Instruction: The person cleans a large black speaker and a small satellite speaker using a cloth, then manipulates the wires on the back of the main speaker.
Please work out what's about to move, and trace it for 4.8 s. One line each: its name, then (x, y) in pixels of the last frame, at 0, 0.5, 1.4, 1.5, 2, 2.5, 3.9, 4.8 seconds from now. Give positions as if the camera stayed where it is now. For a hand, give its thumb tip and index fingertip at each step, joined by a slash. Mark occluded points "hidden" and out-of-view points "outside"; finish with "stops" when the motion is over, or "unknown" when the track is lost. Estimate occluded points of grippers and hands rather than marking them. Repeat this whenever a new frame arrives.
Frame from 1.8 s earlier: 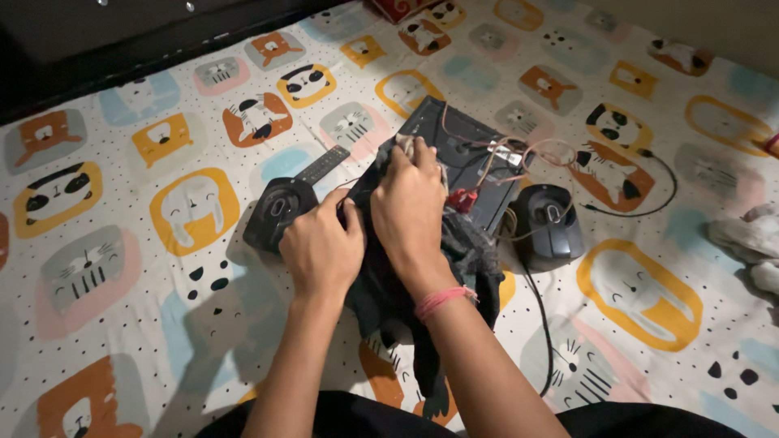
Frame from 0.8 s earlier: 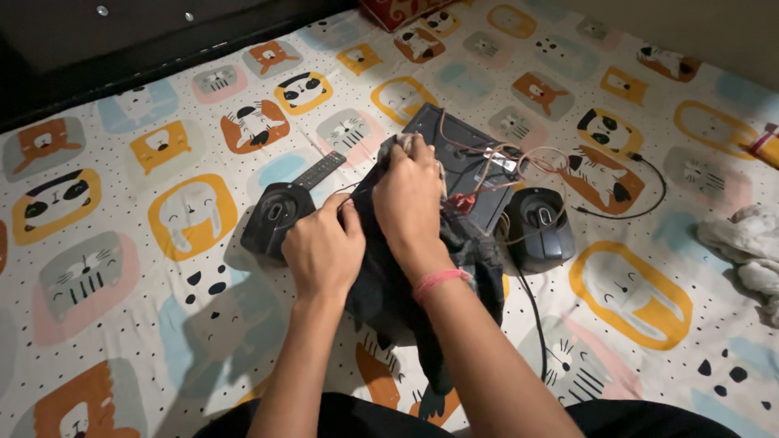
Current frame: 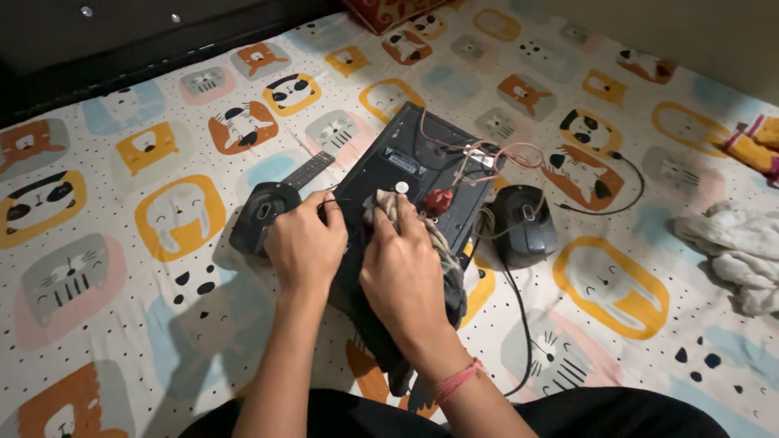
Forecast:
large black speaker: (404, 204) (400, 207) (388, 214) (388, 215) (387, 217) (383, 217) (381, 212) (389, 214)
dark plaid cloth: (408, 286) (400, 292) (395, 309) (399, 316) (384, 287) (394, 305) (397, 280) (469, 259)
left hand: (330, 199)/(327, 195) (325, 200)/(321, 196) (319, 200)/(317, 194) (318, 198)/(317, 194) (315, 199)/(311, 196) (314, 201)/(311, 198) (358, 158)/(326, 161) (381, 172)/(337, 155)
right hand: (380, 238)/(381, 205) (385, 229)/(378, 205) (417, 253)/(403, 233) (421, 268)/(400, 246) (391, 221)/(375, 197) (403, 275)/(371, 256) (398, 214)/(388, 200) (486, 200)/(482, 193)

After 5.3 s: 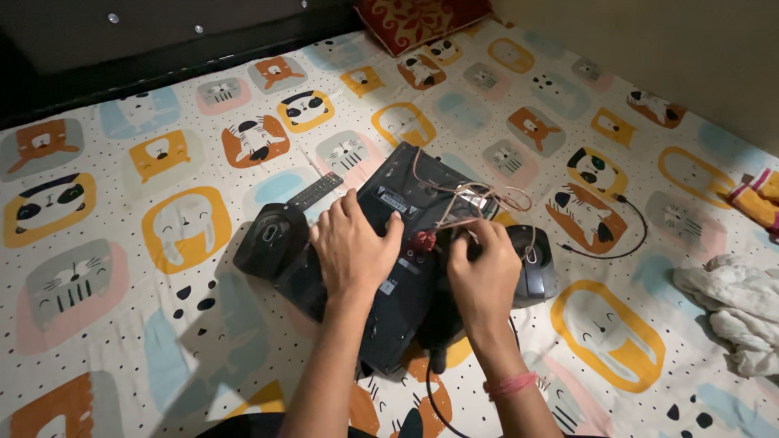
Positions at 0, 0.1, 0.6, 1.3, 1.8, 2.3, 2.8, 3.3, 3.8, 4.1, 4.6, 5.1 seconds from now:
large black speaker: (392, 258) (392, 261) (396, 268) (399, 275) (398, 274) (398, 274) (399, 277) (407, 268) stops
dark plaid cloth: (446, 310) (443, 310) (447, 323) (453, 328) (455, 331) (454, 329) (463, 327) (481, 329) (485, 323) (490, 325) (488, 329) (471, 349)
copper speaker wires with red plugs: (470, 201) (470, 201) (473, 214) (477, 221) (477, 223) (476, 221) (481, 222) (495, 238) (507, 241) (505, 245) (496, 241) (497, 246)
left hand: (394, 215)/(349, 192) (395, 216)/(349, 190) (400, 222)/(356, 195) (406, 225)/(360, 196) (407, 228)/(361, 197) stops
right hand: (463, 234)/(466, 222) (463, 241)/(462, 226) (460, 258)/(452, 245) (443, 257)/(451, 242) (446, 261)/(449, 244) (449, 258)/(453, 243) (459, 247)/(458, 236) (490, 250)/(484, 253) (512, 248)/(500, 249) (508, 251)/(490, 245) (493, 248)/(486, 256) (483, 289)/(477, 287)

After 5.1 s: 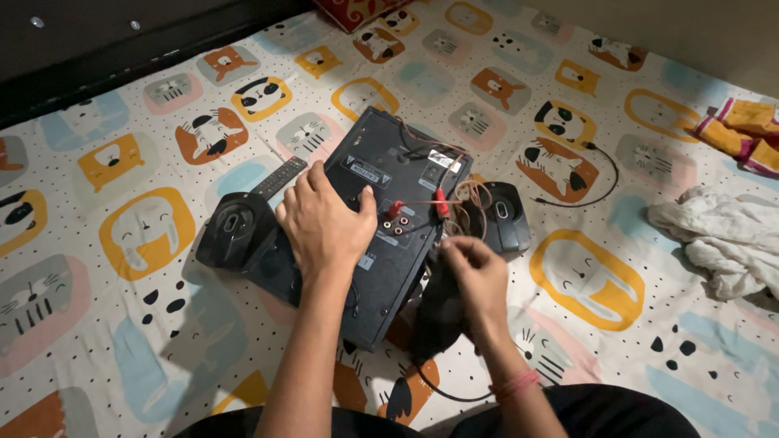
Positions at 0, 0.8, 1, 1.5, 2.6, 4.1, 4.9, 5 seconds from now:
copper speaker wires with red plugs: (458, 201) (458, 201) (458, 201) (439, 198) (462, 192) (473, 209) (484, 200) (481, 203)
right hand: (448, 246)/(443, 245) (497, 210)/(489, 200) (486, 177)/(478, 165) (445, 173)/(439, 170) (475, 172)/(478, 166) (521, 199)/(531, 189) (550, 164)/(539, 163) (541, 173)/(525, 174)

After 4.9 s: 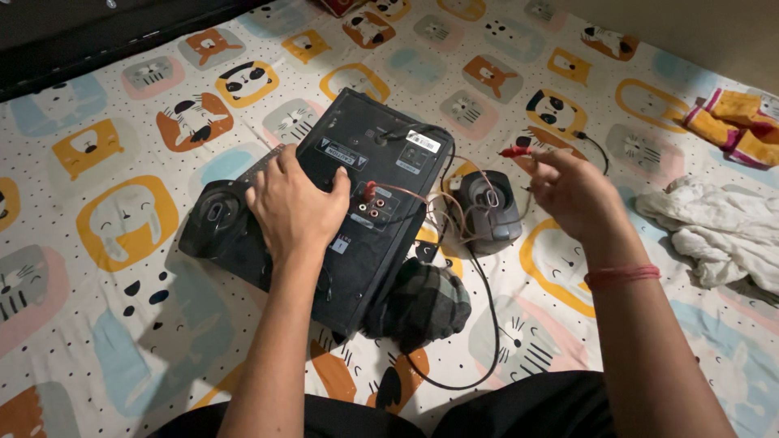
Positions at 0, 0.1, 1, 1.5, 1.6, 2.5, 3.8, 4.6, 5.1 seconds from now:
large black speaker: (343, 219) (342, 218) (341, 216) (336, 214) (336, 215) (316, 210) (295, 211) (285, 197) (285, 197)
copper speaker wires with red plugs: (475, 189) (471, 191) (448, 209) (444, 197) (448, 193) (450, 189) (452, 195) (444, 206) (456, 220)
left hand: (339, 174)/(288, 147) (340, 173)/(289, 147) (337, 172)/(286, 146) (327, 168)/(277, 142) (325, 167)/(275, 139) (304, 159)/(264, 135) (400, 202)/(386, 138) (440, 217)/(435, 182) (460, 218)/(456, 215)
right hand: (543, 151)/(532, 150) (533, 161)/(517, 161) (470, 209)/(461, 209) (478, 205)/(467, 200) (482, 199)/(459, 193) (499, 196)/(489, 187) (488, 200)/(477, 191) (468, 206)/(461, 196) (476, 216)/(469, 206)

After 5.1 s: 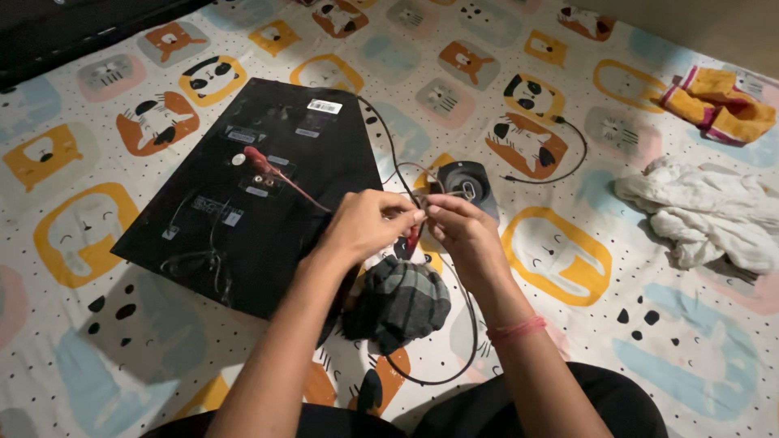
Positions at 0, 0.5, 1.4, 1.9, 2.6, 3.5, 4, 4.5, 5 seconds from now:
copper speaker wires with red plugs: (416, 217) (427, 210) (443, 211) (453, 213) (463, 194) (459, 161) (453, 152) (450, 147) (446, 151)
left hand: (418, 214)/(416, 211) (424, 227)/(428, 221) (437, 201)/(440, 205) (471, 180)/(470, 188) (496, 183)/(452, 179) (459, 169)/(458, 143) (443, 156)/(459, 133) (441, 141)/(454, 126) (443, 134)/(460, 115)
right hand: (438, 211)/(432, 201) (454, 214)/(455, 187) (477, 215)/(477, 197) (449, 214)/(447, 192) (475, 186)/(466, 186) (476, 160)/(468, 162) (477, 153)/(469, 156) (455, 165)/(448, 160) (431, 184)/(425, 176)

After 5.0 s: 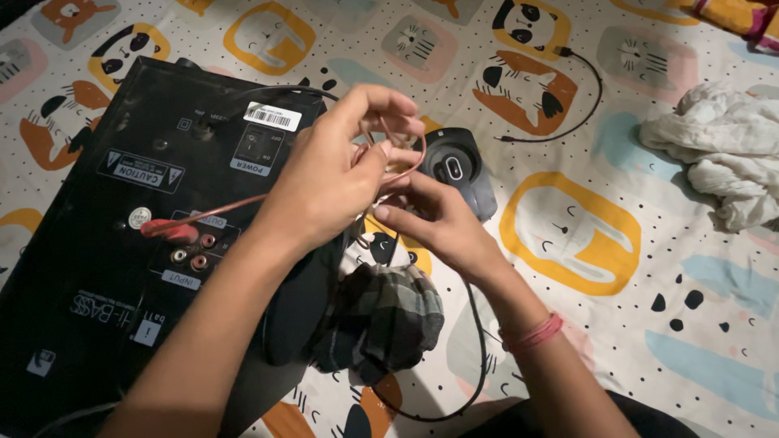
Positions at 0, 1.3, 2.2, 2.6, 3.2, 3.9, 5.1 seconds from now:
copper speaker wires with red plugs: (396, 164) (405, 180) (415, 184) (427, 178) (430, 206) (417, 219) (360, 237)
small black satellite speaker: (458, 170) (458, 170) (458, 170) (458, 170) (458, 170) (458, 170) (442, 171)
left hand: (383, 145)/(407, 110) (407, 188)/(404, 116) (403, 179)/(423, 133) (408, 195)/(425, 175) (417, 188)/(422, 180) (390, 176)/(417, 171) (390, 170)/(406, 166)
right hand: (383, 214)/(375, 199) (427, 174)/(448, 139) (494, 135)/(476, 137) (526, 127)/(515, 125) (461, 148)/(425, 156) (457, 212)/(439, 210) (428, 217)/(485, 167)

